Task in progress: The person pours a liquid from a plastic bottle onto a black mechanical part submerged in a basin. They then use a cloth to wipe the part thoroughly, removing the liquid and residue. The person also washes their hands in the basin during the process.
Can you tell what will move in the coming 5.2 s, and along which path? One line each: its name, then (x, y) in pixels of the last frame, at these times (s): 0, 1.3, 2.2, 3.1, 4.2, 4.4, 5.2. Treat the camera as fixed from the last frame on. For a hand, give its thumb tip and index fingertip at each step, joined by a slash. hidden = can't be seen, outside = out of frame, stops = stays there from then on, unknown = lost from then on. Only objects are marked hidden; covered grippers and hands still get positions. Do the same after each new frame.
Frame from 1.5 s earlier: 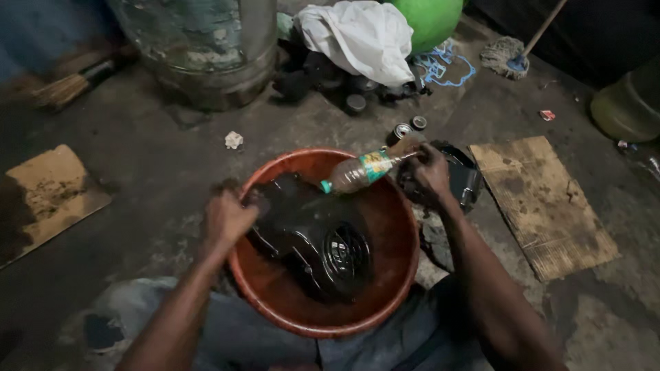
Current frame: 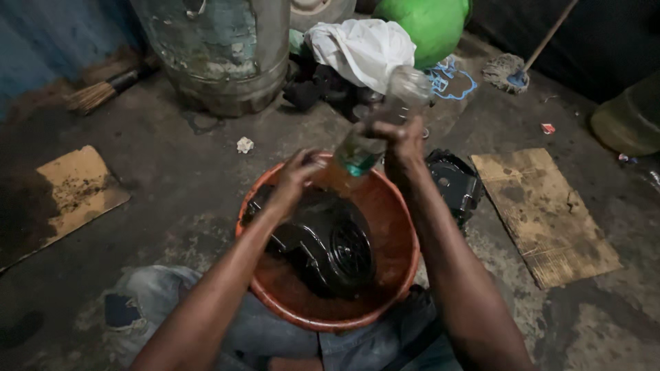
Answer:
clear plastic bottle with green label: (379, 126) (385, 124) (362, 123) (339, 121) (330, 121) (340, 115) (369, 103)
black engine cover with round grille: (315, 239) (315, 239) (315, 239) (315, 239) (312, 231) (318, 230) (325, 224)
left hand: (321, 166)/(322, 149) (312, 171)/(318, 181) (293, 173)/(301, 172) (280, 185)/(288, 165) (264, 191)/(270, 175) (267, 192)/(272, 169) (284, 190)/(292, 169)
right hand: (379, 120)/(379, 110) (384, 108)/(388, 101) (365, 111)/(384, 89) (329, 114)/(353, 96) (325, 106)/(340, 92) (339, 103)/(354, 85) (375, 81)/(374, 78)

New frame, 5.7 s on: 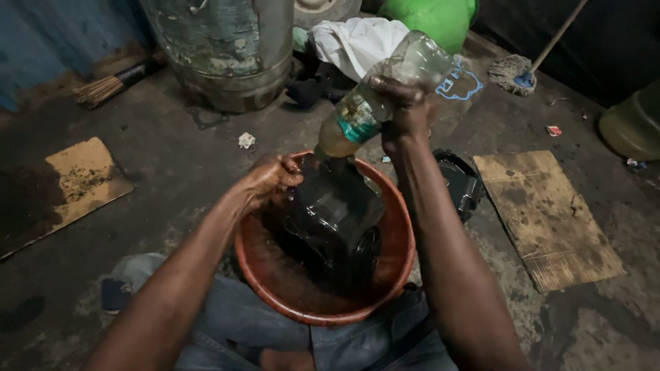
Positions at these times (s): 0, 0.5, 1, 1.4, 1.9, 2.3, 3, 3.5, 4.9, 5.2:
clear plastic bottle with green label: (383, 98) (399, 96) (424, 88) (412, 95) (401, 110) (399, 102) (378, 121) (375, 126) (417, 149) (417, 157)
black engine cover with round grille: (333, 216) (334, 229) (321, 213) (317, 213) (317, 216) (317, 215) (319, 208) (317, 207) (326, 213) (326, 211)
left hand: (298, 182)/(305, 163) (320, 164)/(324, 162) (311, 170)/(328, 158) (314, 161)/(317, 156) (313, 155)/(315, 156) (299, 156)/(307, 152) (305, 153)/(306, 150) (302, 149)/(301, 155) (299, 147)/(299, 148) (296, 148)/(294, 152)
right hand: (384, 82)/(397, 76) (406, 78)/(402, 72) (433, 69)/(443, 59) (461, 78)/(437, 71) (406, 90)/(405, 87) (406, 87)/(405, 87) (389, 106)/(384, 100) (383, 117)/(385, 100) (424, 132)/(429, 119) (445, 137)/(437, 135)

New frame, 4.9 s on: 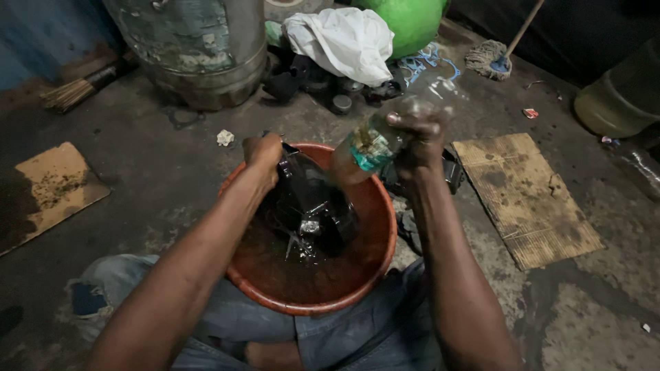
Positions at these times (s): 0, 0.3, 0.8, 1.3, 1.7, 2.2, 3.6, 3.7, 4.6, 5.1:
clear plastic bottle with green label: (392, 134) (393, 143) (395, 151) (393, 141) (388, 135) (392, 120) (410, 105) (408, 105) (399, 117) (394, 132)
black engine cover with round grille: (307, 204) (307, 202) (300, 198) (295, 199) (294, 199) (291, 195) (294, 210) (293, 209) (292, 206) (289, 202)
left hand: (276, 139)/(276, 140) (273, 141)/(271, 144) (270, 138)/(276, 144) (273, 142)/(281, 145) (278, 138)/(279, 139) (264, 136)/(265, 132) (274, 150)/(284, 142) (275, 150)/(286, 142) (269, 146)/(278, 140) (263, 145)/(270, 138)
right hand: (397, 117)/(402, 103) (418, 121)/(411, 119) (398, 133)/(408, 120) (394, 125)/(402, 112) (401, 120)/(403, 110) (452, 109)/(408, 101) (422, 90)/(432, 82) (417, 91)/(426, 83) (421, 102)/(416, 90) (397, 118)/(399, 102)

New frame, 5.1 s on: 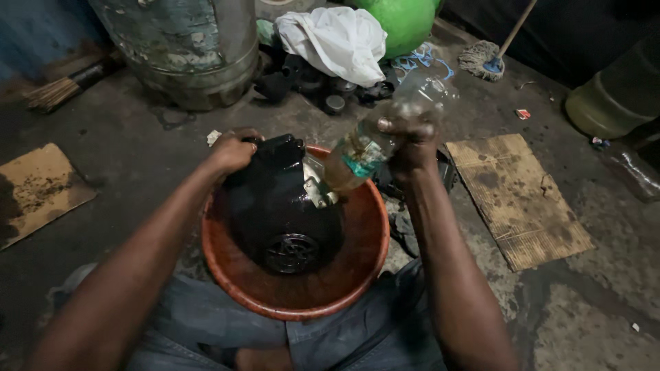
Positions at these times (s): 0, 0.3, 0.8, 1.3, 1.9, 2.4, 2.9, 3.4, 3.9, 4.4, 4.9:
clear plastic bottle with green label: (386, 137) (382, 141) (392, 141) (394, 139) (380, 120) (372, 104) (375, 124) (426, 110) (426, 111) (443, 86) (416, 72)
black engine cover with round grille: (280, 206) (279, 204) (279, 206) (275, 202) (275, 190) (286, 183) (284, 176) (279, 171) (285, 172) (280, 179) (277, 189)
left hand: (254, 148)/(261, 141) (251, 146)/(257, 138) (245, 150)/(255, 142) (246, 150)/(247, 140) (211, 164)/(229, 173) (221, 159)/(243, 174) (219, 162)/(239, 173) (211, 167)/(236, 176) (220, 175)/(241, 185) (205, 173)/(238, 187) (203, 172)/(212, 178)
right hand: (388, 122)/(391, 107) (398, 122)/(396, 111) (403, 125)/(412, 115) (411, 117)/(416, 120) (393, 105)/(398, 89) (376, 86)/(380, 79) (373, 109)/(383, 92) (440, 92)/(441, 84) (451, 91)/(457, 90) (458, 67)/(463, 54) (425, 49)/(429, 44)

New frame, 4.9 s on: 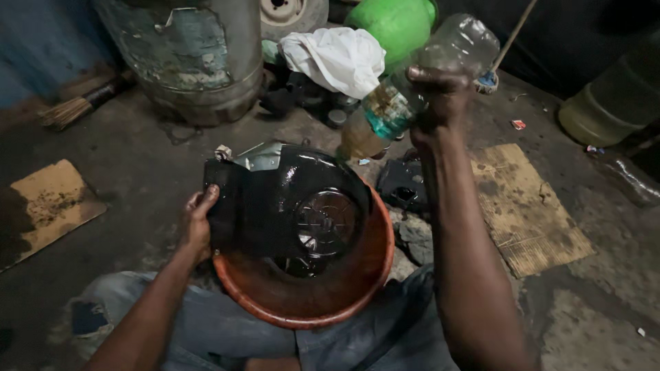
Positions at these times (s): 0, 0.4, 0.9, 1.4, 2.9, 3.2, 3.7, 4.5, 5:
clear plastic bottle with green label: (415, 92) (412, 95) (396, 97) (388, 99) (427, 73) (427, 87) (434, 86) (431, 130) (404, 139)
black engine cover with round grille: (284, 204) (277, 205) (280, 213) (283, 213) (258, 171) (259, 172) (262, 174) (291, 227) (281, 236)
left hand: (213, 188)/(220, 194) (221, 190)/(209, 205) (231, 198)/(215, 208) (232, 198)/(217, 207) (187, 192)/(214, 198) (191, 192)/(225, 193) (190, 188)/(216, 192) (311, 188)/(298, 177) (269, 183)/(237, 151)
right hand: (422, 71)/(426, 66) (417, 79)/(419, 72) (444, 78)/(407, 80) (398, 74)/(405, 68) (451, 53)/(454, 53) (446, 63)/(452, 58) (449, 67)/(451, 50) (462, 104)/(448, 96) (433, 115)/(419, 107)

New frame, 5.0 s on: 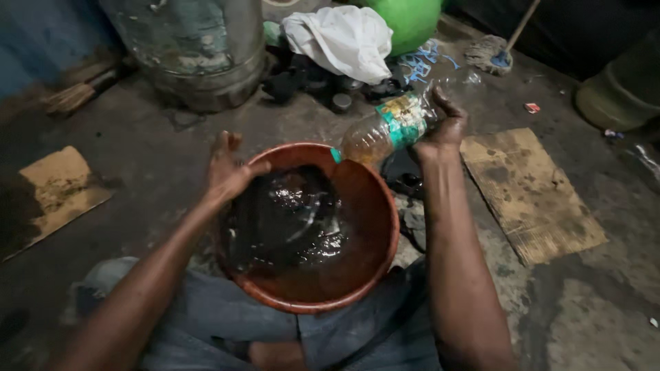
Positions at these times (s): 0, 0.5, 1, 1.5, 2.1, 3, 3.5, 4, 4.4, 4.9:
clear plastic bottle with green label: (408, 118) (391, 129) (333, 134) (317, 125) (316, 135) (325, 141) (330, 149) (342, 146) (327, 134) (327, 156)
black engine cover with round grille: (282, 218) (283, 226) (286, 232) (286, 232) (286, 232) (286, 232) (286, 232) (286, 232) (286, 232) (289, 226)
left hand: (270, 165)/(237, 133) (238, 231)/(220, 203) (275, 217)/(272, 221) (270, 205)/(273, 201) (270, 183)/(273, 189) (242, 181)/(262, 177) (249, 184)/(267, 177) (258, 191)/(274, 179) (281, 196)/(285, 193) (246, 227)/(243, 225)
right hand: (439, 92)/(424, 84) (418, 107)/(407, 100) (345, 115)/(351, 112) (321, 105)/(328, 99) (316, 118)/(326, 100) (333, 121)/(334, 118) (337, 131)/(346, 116) (337, 131)/(344, 118) (330, 119)/(343, 106) (339, 140)/(335, 132)

